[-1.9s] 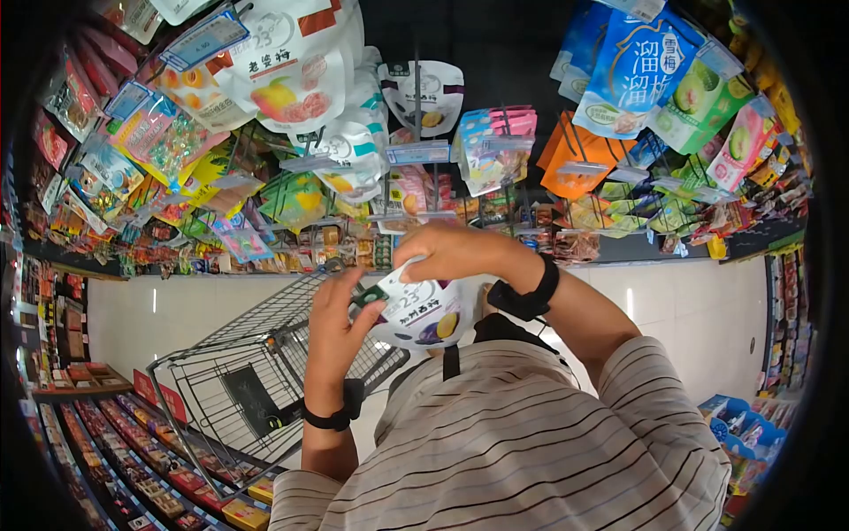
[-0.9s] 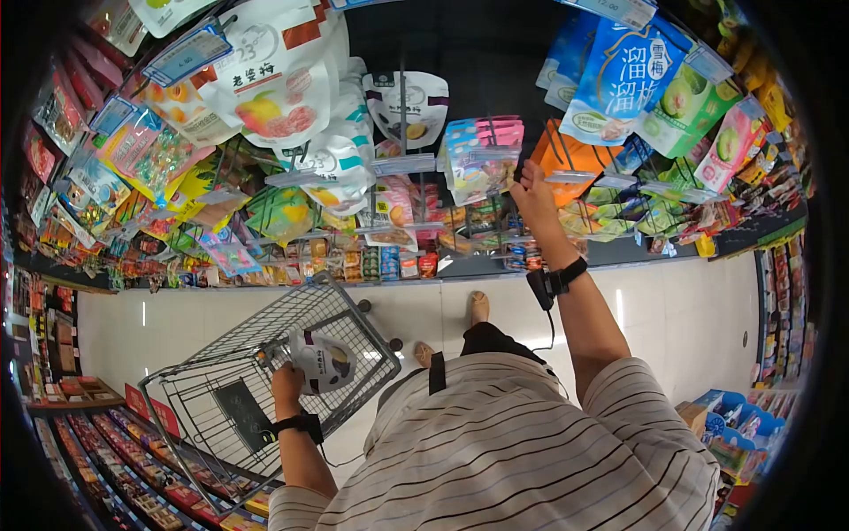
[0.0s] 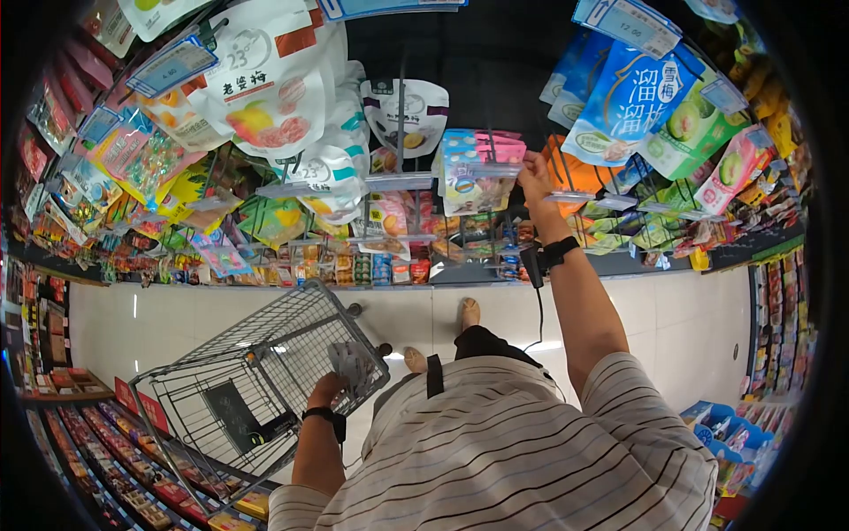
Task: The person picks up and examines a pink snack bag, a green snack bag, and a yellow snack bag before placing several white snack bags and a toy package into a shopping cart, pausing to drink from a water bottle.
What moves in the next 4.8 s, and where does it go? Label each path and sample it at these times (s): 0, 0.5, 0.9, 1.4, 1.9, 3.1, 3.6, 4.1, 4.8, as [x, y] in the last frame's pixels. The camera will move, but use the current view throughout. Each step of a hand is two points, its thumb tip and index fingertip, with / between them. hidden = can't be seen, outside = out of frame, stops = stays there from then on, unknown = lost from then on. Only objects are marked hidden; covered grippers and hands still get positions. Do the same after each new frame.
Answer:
pink and blue snack bags: [479, 177] [481, 178] [483, 200] [459, 253] [457, 263] [308, 366] [316, 351] [300, 353] [318, 339]
left hand: [347, 380]/[343, 386] [346, 377]/[336, 380] [345, 377]/[337, 379] [340, 380]/[328, 376] [334, 373]/[321, 376] [363, 378]/[354, 378] [341, 378]/[335, 379] [339, 378]/[335, 381] [309, 256]/[297, 243]
right hand: [512, 160]/[517, 151] [516, 164]/[509, 160] [516, 179]/[509, 174] [485, 231]/[478, 231] [499, 244]/[493, 244] [329, 366]/[329, 366] [339, 355]/[340, 355] [329, 354]/[325, 350] [400, 215]/[402, 197]

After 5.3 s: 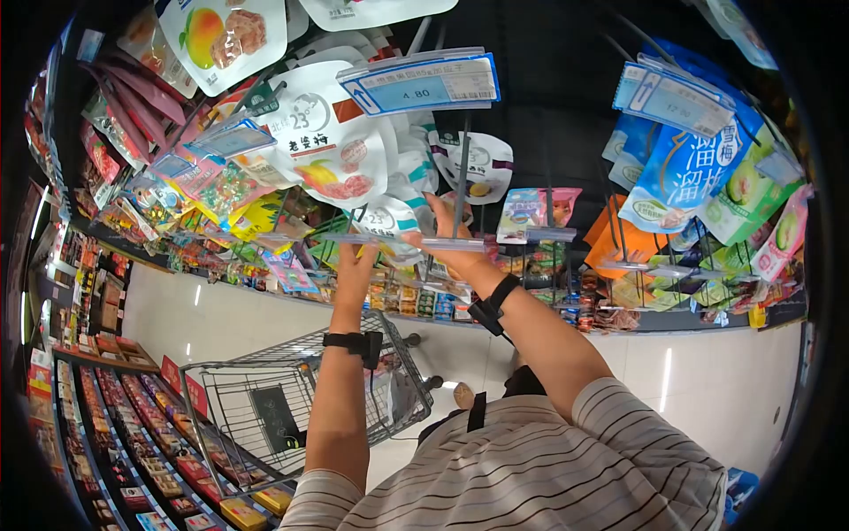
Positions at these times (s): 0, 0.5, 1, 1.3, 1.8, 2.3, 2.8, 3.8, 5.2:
white and teal plum pouches: [390, 224] [394, 229] [391, 234] [391, 235] [384, 259] [379, 277] [377, 281] [352, 386] [335, 421]
left hand: [375, 242]/[357, 227] [375, 234]/[358, 222] [374, 234]/[364, 227] [374, 235]/[367, 234] [364, 261]/[358, 252] [348, 300]/[346, 287] [339, 316]/[343, 304] [311, 391]/[302, 390] [332, 419]/[330, 416]
right hand: [405, 239]/[428, 197] [409, 218]/[439, 173] [410, 211]/[418, 193] [406, 205]/[406, 205] [403, 225]/[411, 231] [398, 239]/[396, 233] [389, 245]/[390, 235] [325, 368]/[324, 359] [427, 335]/[423, 331]

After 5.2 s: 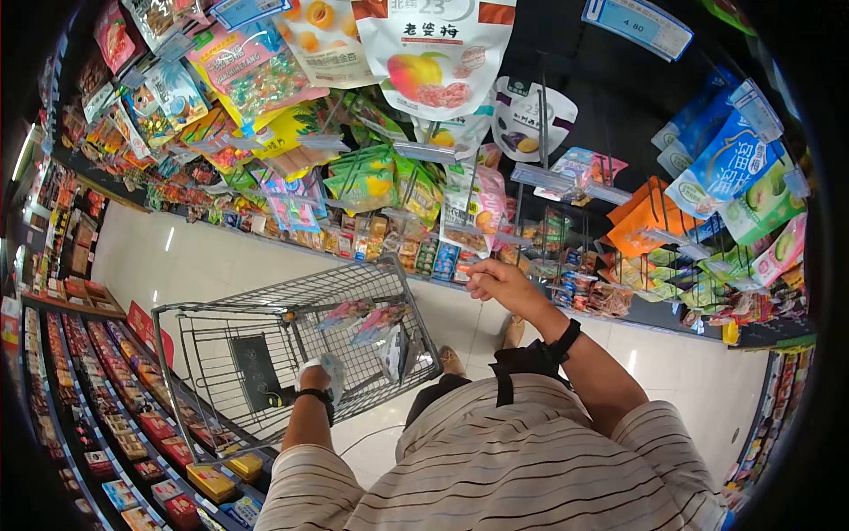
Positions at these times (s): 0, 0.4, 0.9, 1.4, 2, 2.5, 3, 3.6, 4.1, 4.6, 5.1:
white and teal plum pouches: [325, 377] [370, 365] [380, 358] [381, 347] [381, 349] [373, 353] stops
white and teal plum pouches: [451, 130] [451, 130] [451, 130] [454, 127] [456, 138] [445, 169] [439, 187] [440, 195] [446, 211] [432, 272] [357, 369]
left hand: [326, 374]/[323, 371] [369, 364]/[363, 366] [379, 330]/[374, 329] [393, 353]/[388, 355] [393, 352]/[388, 354] [393, 359]/[388, 361] [390, 356]/[385, 357] [388, 358]/[384, 359] [388, 355]/[385, 356] [365, 302]/[353, 292] [341, 337]/[331, 331]
right hand: [478, 277]/[469, 274] [483, 261]/[475, 258] [492, 135]/[496, 117] [489, 102]/[513, 81] [491, 90]/[486, 84] [482, 120]/[477, 125] [477, 144]/[476, 152] [478, 154]/[473, 163] [473, 165]/[469, 167] [446, 235]/[446, 233] [357, 317]/[354, 310]

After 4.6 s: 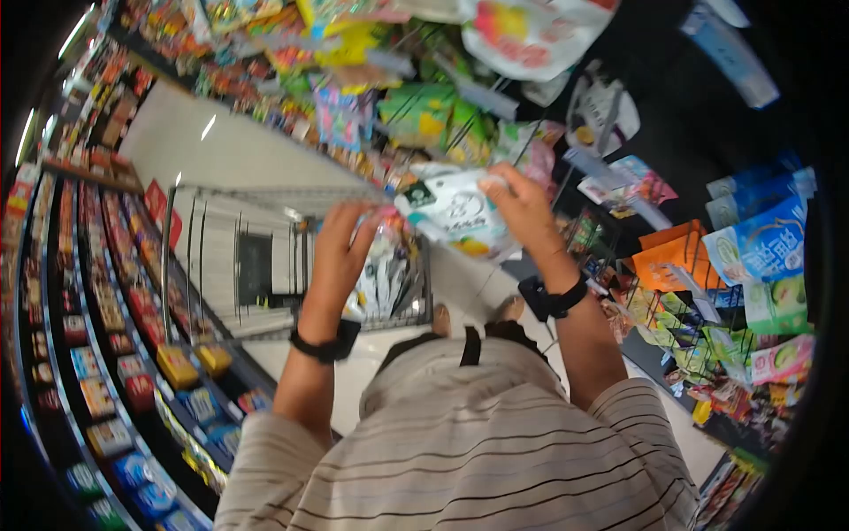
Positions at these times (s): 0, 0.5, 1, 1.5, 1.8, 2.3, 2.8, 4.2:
white and teal plum pouches: [459, 212] [337, 287] [284, 258] [306, 272] [314, 270] [330, 307] stops
white and brown plum pouches: [531, 27] [531, 27] [531, 27] [531, 27] [531, 27] [531, 27] [531, 27] [523, 11]
left hand: [382, 222]/[374, 209] [347, 250]/[339, 241] [273, 246]/[271, 245] [324, 258]/[318, 265] [324, 296]/[314, 297] [395, 215]/[394, 208] [447, 230]/[450, 220] [393, 248]/[401, 241]
right hand: [484, 184]/[484, 183] [370, 235]/[368, 228] [441, 237]/[438, 226] [480, 251]/[476, 241] [478, 252]/[471, 243] [507, 263]/[497, 253] [661, 150]/[645, 123] outside

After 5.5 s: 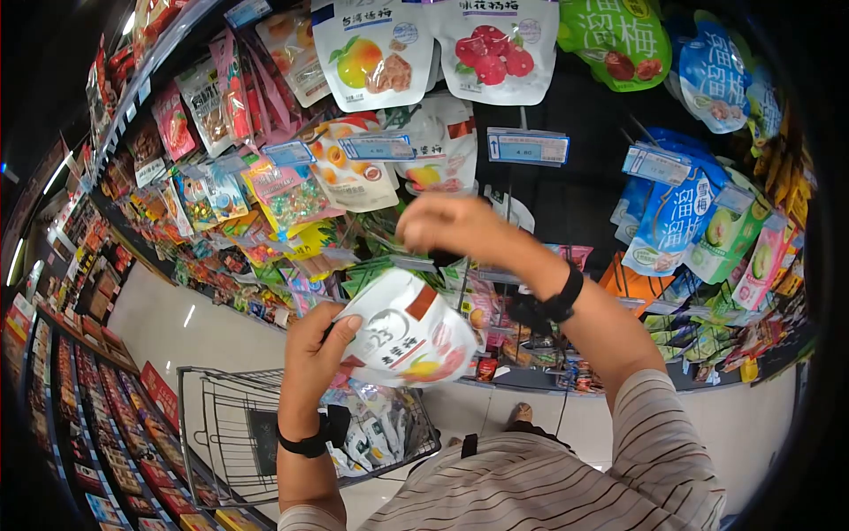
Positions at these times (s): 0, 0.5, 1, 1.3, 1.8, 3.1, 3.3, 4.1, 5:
white and brown plum pouches: [406, 333] [380, 375] [388, 382] [394, 389] [400, 391] [387, 412] [383, 442] [382, 449] [294, 421]
white and brown plum pouches: [438, 153] [434, 157] [435, 157] [432, 164] [414, 193] [395, 308] [390, 345] [372, 434] [290, 418]
left hand: [358, 320]/[355, 322] [342, 365]/[340, 369] [355, 375]/[354, 378] [359, 384]/[359, 385] [365, 386]/[361, 389] [340, 411]/[337, 406] [335, 431]/[331, 423] [354, 434]/[347, 428] [287, 422]/[287, 422]
right hand: [412, 232]/[407, 234] [454, 133]/[468, 125] [443, 127]/[449, 130] [444, 123]/[447, 129] [434, 145]/[432, 149] [404, 269]/[400, 263] [386, 314]/[389, 307] [356, 413]/[348, 409] [411, 499]/[392, 499]

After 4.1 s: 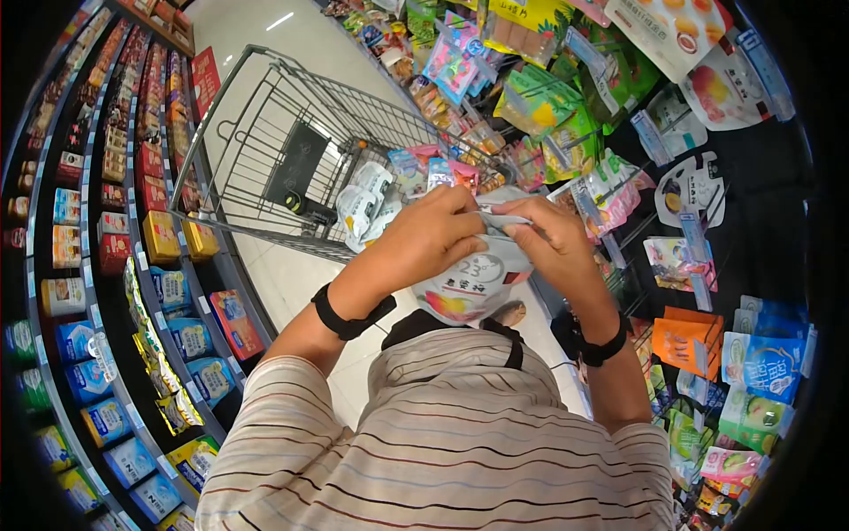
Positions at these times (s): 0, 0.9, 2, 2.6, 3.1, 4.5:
white and brown plum pouches: [467, 276] [343, 160] [354, 174] stops
white and brown plum pouches: [480, 255] [341, 155] [348, 164] stops
left hand: [479, 248]/[476, 233] [341, 158]/[340, 157] [426, 212]/[421, 207] [605, 372]/[613, 356] unknown
right hand: [513, 229]/[504, 214] [700, 492]/[682, 483] unknown

